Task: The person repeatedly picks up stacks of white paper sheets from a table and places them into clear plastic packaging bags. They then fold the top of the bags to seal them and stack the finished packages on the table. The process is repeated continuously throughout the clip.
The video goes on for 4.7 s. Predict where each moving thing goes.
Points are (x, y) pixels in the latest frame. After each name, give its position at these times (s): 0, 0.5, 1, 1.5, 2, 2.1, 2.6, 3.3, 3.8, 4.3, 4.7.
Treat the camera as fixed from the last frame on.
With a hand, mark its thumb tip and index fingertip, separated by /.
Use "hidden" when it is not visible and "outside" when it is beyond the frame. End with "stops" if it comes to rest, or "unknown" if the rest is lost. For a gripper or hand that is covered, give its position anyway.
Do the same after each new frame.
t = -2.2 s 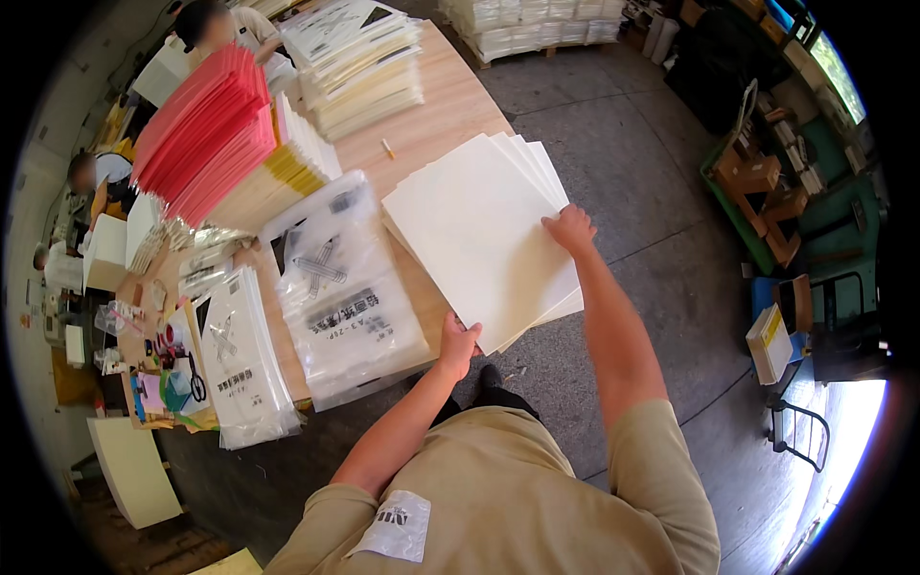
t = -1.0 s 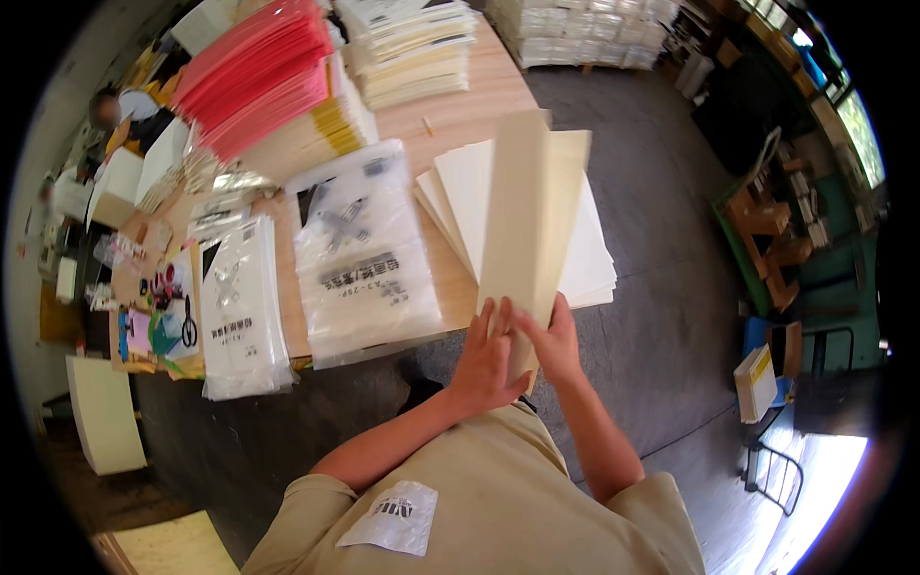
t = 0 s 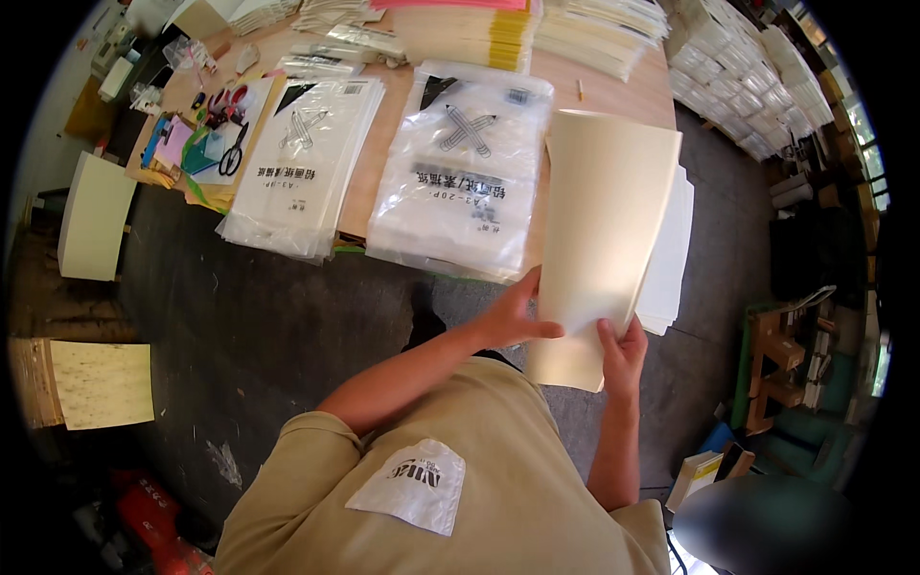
batch of white paper sheets: (598, 244) (596, 303) (516, 342) (469, 341) (471, 351) (476, 341) (474, 324) (485, 222) (491, 178) (439, 195) (452, 199)
clear printed plastic bag: (460, 165) (462, 171) (462, 173) (469, 177) (465, 178) (463, 178) (460, 205) (455, 210) (465, 170) (445, 195) (454, 199)
left hand: (566, 326)/(560, 273) (426, 265)/(421, 258) (456, 262)/(449, 257) (473, 253)/(472, 256) (478, 254)/(480, 251) (479, 254)/(482, 253) (477, 299)/(489, 291) (455, 351)/(463, 347) (442, 292)/(460, 284) (397, 289)/(411, 274) (367, 257)/(368, 266)
right hand: (604, 320)/(608, 303) (596, 368)/(601, 359) (511, 416)/(522, 408) (463, 415)/(477, 409) (463, 423)/(480, 419) (467, 411)/(482, 408) (467, 376)/(483, 374) (480, 259)/(493, 257) (449, 218)/(491, 205) (454, 307)/(460, 315) (485, 299)/(478, 299)

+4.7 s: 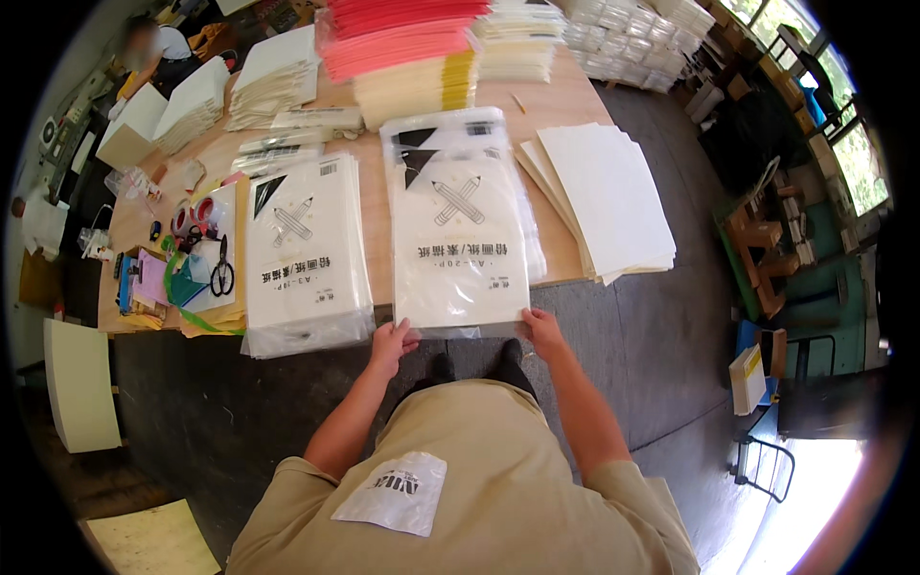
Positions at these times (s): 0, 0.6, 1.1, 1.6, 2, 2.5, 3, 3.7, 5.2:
batch of white paper sheets: (459, 237) (452, 232) (454, 222) (310, 230) (303, 250) (293, 251) stops
clear printed plastic bag: (459, 237) (452, 235) (455, 225) (311, 235) (304, 254) (293, 255) stops
clear printed plastic bag: (405, 245) (405, 245) (405, 245) (405, 245) (405, 245) (405, 245) (510, 180) (484, 161) (504, 160)
left hand: (406, 320)/(410, 328) (404, 315)/(410, 317) (413, 285)/(418, 285) (269, 315)/(268, 304) (264, 324)/(259, 315) (329, 298)/(315, 285) (455, 297)/(454, 293) (467, 273)/(453, 269) (575, 303)/(587, 286)
right hand: (523, 309)/(516, 313) (529, 290)/(526, 297) (527, 260)/(522, 261) (378, 266)/(383, 257) (451, 330)/(448, 323) (566, 360)/(562, 361) (589, 365)/(584, 368) (472, 267)/(466, 275) (459, 178)/(465, 157)

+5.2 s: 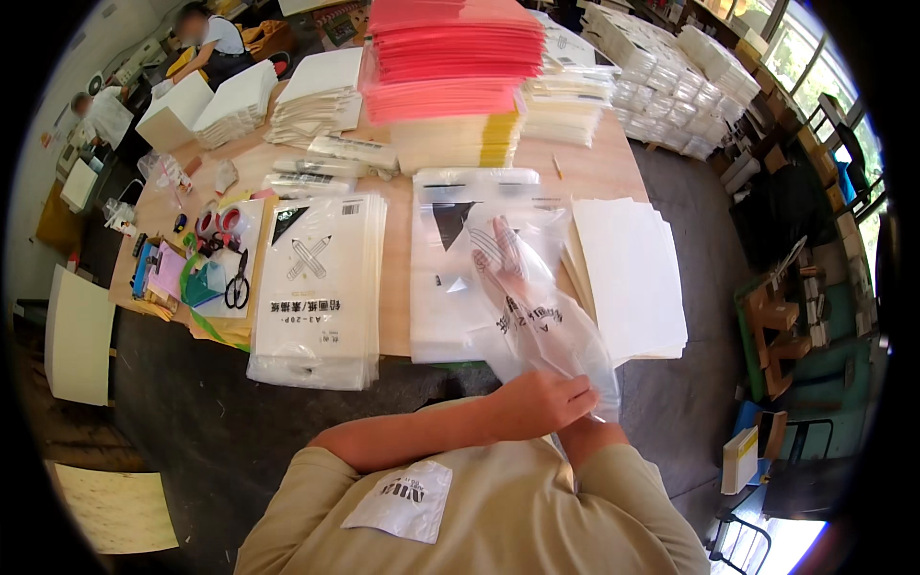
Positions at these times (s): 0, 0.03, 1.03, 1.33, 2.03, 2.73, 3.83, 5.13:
clear printed plastic bag: (525, 295) (531, 295) (542, 293) (528, 305) (492, 267) (483, 288) (512, 290) (476, 300)
left hand: (573, 407)/(588, 394) (573, 407)/(588, 395) (486, 277)/(489, 284) (483, 296)/(494, 304) (446, 271)/(459, 279) (425, 275)/(420, 280) (518, 328)/(508, 328) (453, 345)/(455, 349)
right hand: (491, 249)/(500, 227) (497, 246)/(499, 228) (476, 252)/(494, 221) (486, 265)/(493, 246) (499, 306)/(512, 281) (526, 408)/(520, 386) (550, 379)/(538, 376) (510, 332)/(499, 337)

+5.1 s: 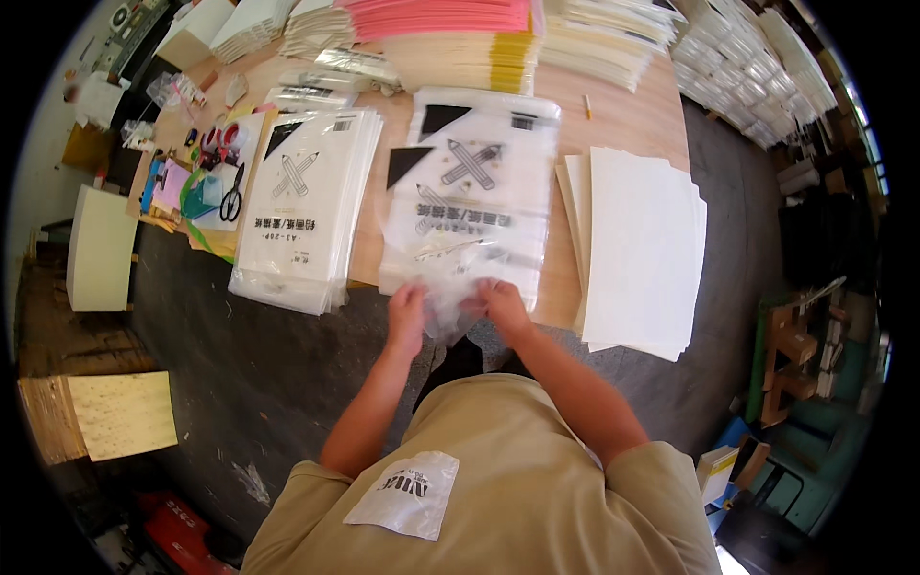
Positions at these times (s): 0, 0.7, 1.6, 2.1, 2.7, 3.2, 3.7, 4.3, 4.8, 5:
batch of white paper sheets: (643, 249) (643, 249) (643, 249) (640, 253) (644, 249) (647, 239) (645, 249) (620, 285) (636, 292) (657, 281)
clear printed plastic bag: (453, 237) (459, 206) (468, 206) stops
left hand: (418, 283)/(424, 286) (419, 248)/(422, 260) (544, 349)/(541, 339) (572, 320)/(565, 320) (600, 291)/(601, 306) (606, 272)/(607, 291) (605, 287)/(602, 268) (559, 326)/(561, 315) (593, 341)/(591, 306) (632, 369)/(634, 323)
right hand: (482, 281)/(472, 283) (490, 258)/(485, 270) (687, 345)/(688, 341) (640, 347)/(641, 335) (632, 346)/(645, 331) (638, 322)/(640, 328) (688, 359)/(689, 347) (660, 334)/(651, 326) (657, 332)/(648, 324) (656, 328)/(649, 323)

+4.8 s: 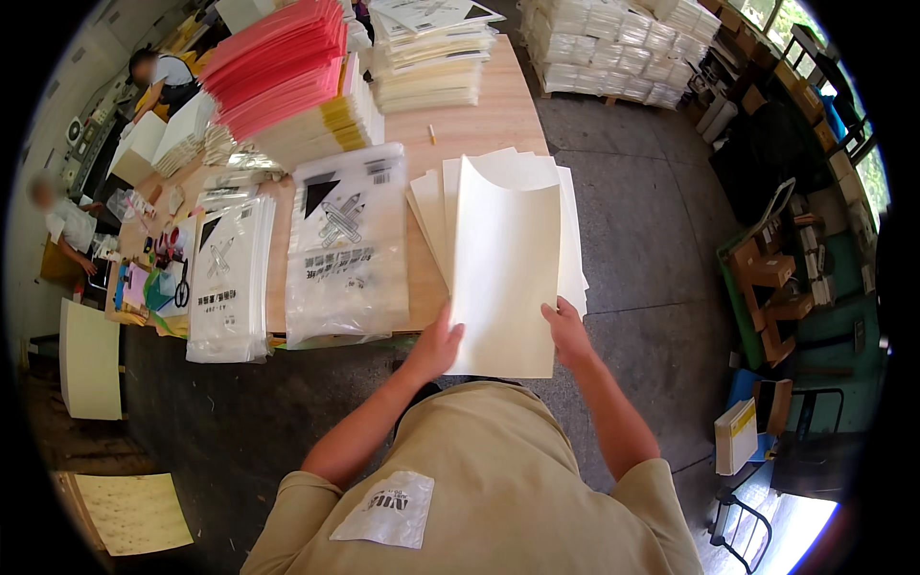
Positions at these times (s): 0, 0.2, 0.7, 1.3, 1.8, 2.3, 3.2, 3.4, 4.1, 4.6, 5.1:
batch of white paper sheets: (506, 273) (515, 253) (513, 259) (470, 243) (494, 248) (394, 359) (376, 307) (362, 317) (376, 323) (382, 323) (358, 297)
clear printed plastic bag: (346, 249) (346, 249) (346, 249) (346, 249) (346, 249) (338, 249) (365, 267) (349, 250) (374, 232) (353, 267) (354, 259)
left hand: (463, 328)/(454, 298) (513, 343)/(496, 298) (506, 332)/(483, 288) (487, 286)/(452, 248) (410, 345)/(386, 291) (343, 300)/(338, 295) (394, 348)/(392, 342) (365, 329)/(365, 324) (369, 329)/(364, 309) (333, 377)/(323, 344) (383, 326)/(386, 315)
right hand: (541, 303)/(534, 299) (519, 294)/(523, 295) (529, 300)/(529, 290) (508, 299)/(502, 288) (531, 315)/(530, 307) (475, 421)/(476, 408) (402, 363)/(410, 362) (399, 363)/(411, 362) (397, 336)/(406, 336) (399, 337)/(416, 331) (381, 340)/(400, 327)

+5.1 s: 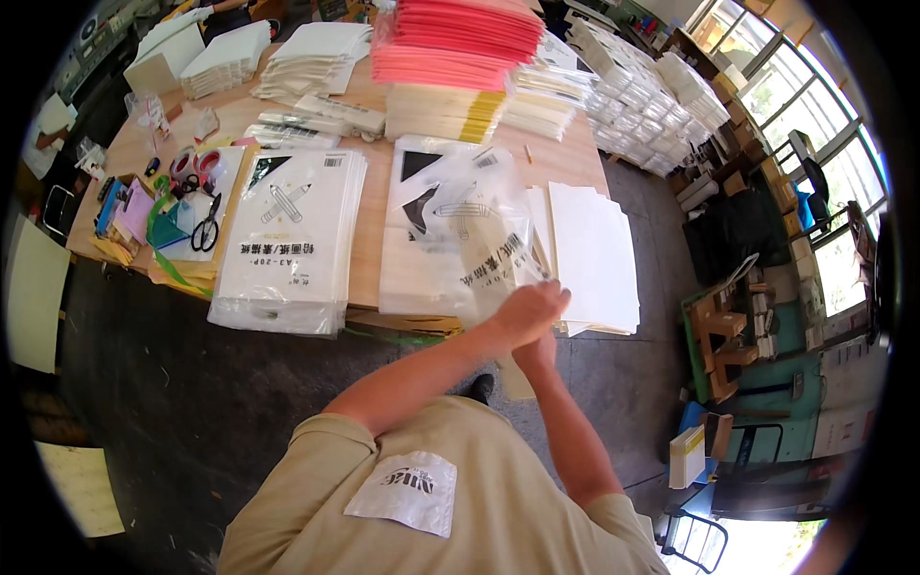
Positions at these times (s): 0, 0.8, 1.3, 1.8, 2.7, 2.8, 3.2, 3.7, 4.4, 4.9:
batch of white paper sheets: (506, 280) (503, 290) (497, 287) (488, 283) (454, 276) (456, 278) (453, 286) (450, 286) (452, 256) (464, 225)
clear printed plastic bag: (482, 244) (523, 249) (507, 256) (496, 260) (454, 264) (456, 269) (453, 281) (450, 281) (450, 256) (460, 228)
left hand: (552, 308)/(558, 298) (469, 344)/(449, 299) (439, 334)/(447, 319) (444, 350)/(454, 335) (405, 359)/(409, 350) (404, 365)/(409, 355) (406, 361)/(409, 352) (383, 345)/(396, 338) (386, 314)/(390, 313) (389, 234)/(394, 233)
right hand: (510, 324)/(525, 315) (511, 306)/(510, 303) (505, 294)/(505, 292) (495, 284)/(506, 278) (483, 319)/(506, 285) (485, 325)/(499, 294) (459, 376)/(462, 358) (505, 355)/(496, 354) (514, 316)/(502, 329) (542, 250)/(537, 264)

